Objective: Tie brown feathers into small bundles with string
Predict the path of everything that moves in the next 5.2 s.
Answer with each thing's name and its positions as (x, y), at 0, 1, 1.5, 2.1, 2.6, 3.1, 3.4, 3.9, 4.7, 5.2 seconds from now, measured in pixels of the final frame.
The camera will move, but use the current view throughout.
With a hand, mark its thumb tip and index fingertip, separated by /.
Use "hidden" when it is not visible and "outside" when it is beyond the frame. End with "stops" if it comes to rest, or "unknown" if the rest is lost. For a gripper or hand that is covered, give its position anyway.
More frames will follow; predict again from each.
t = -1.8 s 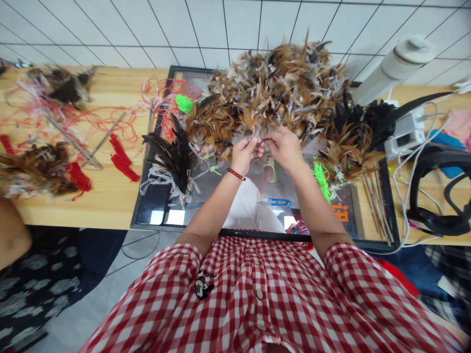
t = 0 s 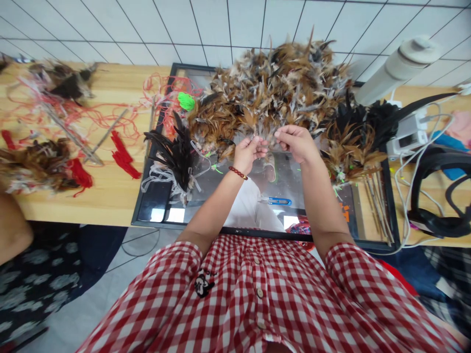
small bunch of brown feathers: (256, 132) (261, 128) (240, 125) (243, 127) (250, 127) (237, 127) (240, 127) (252, 127) (241, 126) (245, 127)
left hand: (262, 133)/(261, 140) (269, 137)/(264, 147) (252, 128)/(252, 137) (255, 129)/(255, 138) (259, 131)/(257, 143) (248, 127)/(250, 139) (252, 129)/(252, 139) (260, 132)/(257, 143) (251, 128)/(252, 137) (252, 132)/(253, 138)
right hand: (272, 133)/(277, 135) (264, 134)/(266, 137) (279, 143)/(274, 143) (266, 135)/(275, 128) (257, 139)/(267, 134) (271, 144)/(267, 141) (268, 135)/(271, 138) (257, 135)/(262, 141) (271, 142)/(263, 141) (268, 142)/(264, 142)

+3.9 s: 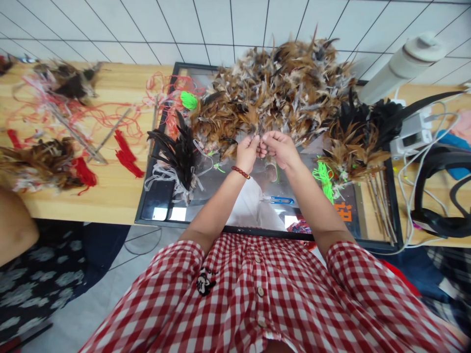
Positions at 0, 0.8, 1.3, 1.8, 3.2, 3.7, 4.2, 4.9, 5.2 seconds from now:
small bunch of brown feathers: (255, 126) (243, 125) (247, 126) (264, 130) (251, 125) (240, 127) (279, 137) (272, 135) (266, 138)
left hand: (263, 131)/(260, 142) (253, 127)/(255, 136) (254, 131)/(256, 137) (267, 143)/(266, 149) (262, 130)/(260, 141) (253, 126)/(256, 137) (283, 147)/(275, 157) (261, 132)/(261, 135) (269, 136)/(266, 135)
right hand: (259, 134)/(264, 140) (274, 141)/(265, 140) (270, 141)/(266, 141) (270, 141)/(268, 139) (269, 131)/(270, 131) (265, 158)/(266, 159) unknown

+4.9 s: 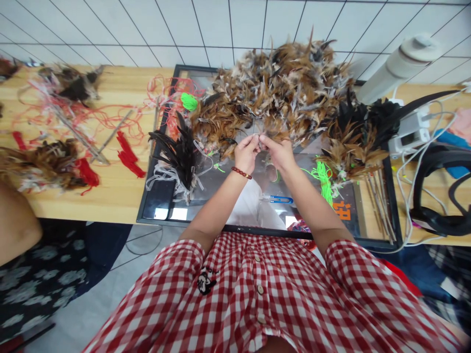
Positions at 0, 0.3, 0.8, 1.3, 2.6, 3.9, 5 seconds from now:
small bunch of brown feathers: (271, 135) (265, 138) (258, 135) (257, 144) (267, 154) (270, 159) (272, 166)
blue thread snips: (279, 198) (279, 198) (279, 198) (279, 198) (276, 158) (281, 180) (286, 179)
left hand: (260, 133)/(261, 136) (268, 136)/(265, 135) (261, 131)/(262, 141) (264, 135)/(262, 146) (271, 148)/(269, 158) (279, 146)/(272, 158) (282, 157)/(276, 163)
right hand: (259, 135)/(266, 140) (263, 135)/(267, 136) (263, 133)/(265, 130) (267, 169)/(273, 165) (277, 156)/(275, 149) (277, 164)/(276, 145) (280, 150)/(276, 152)

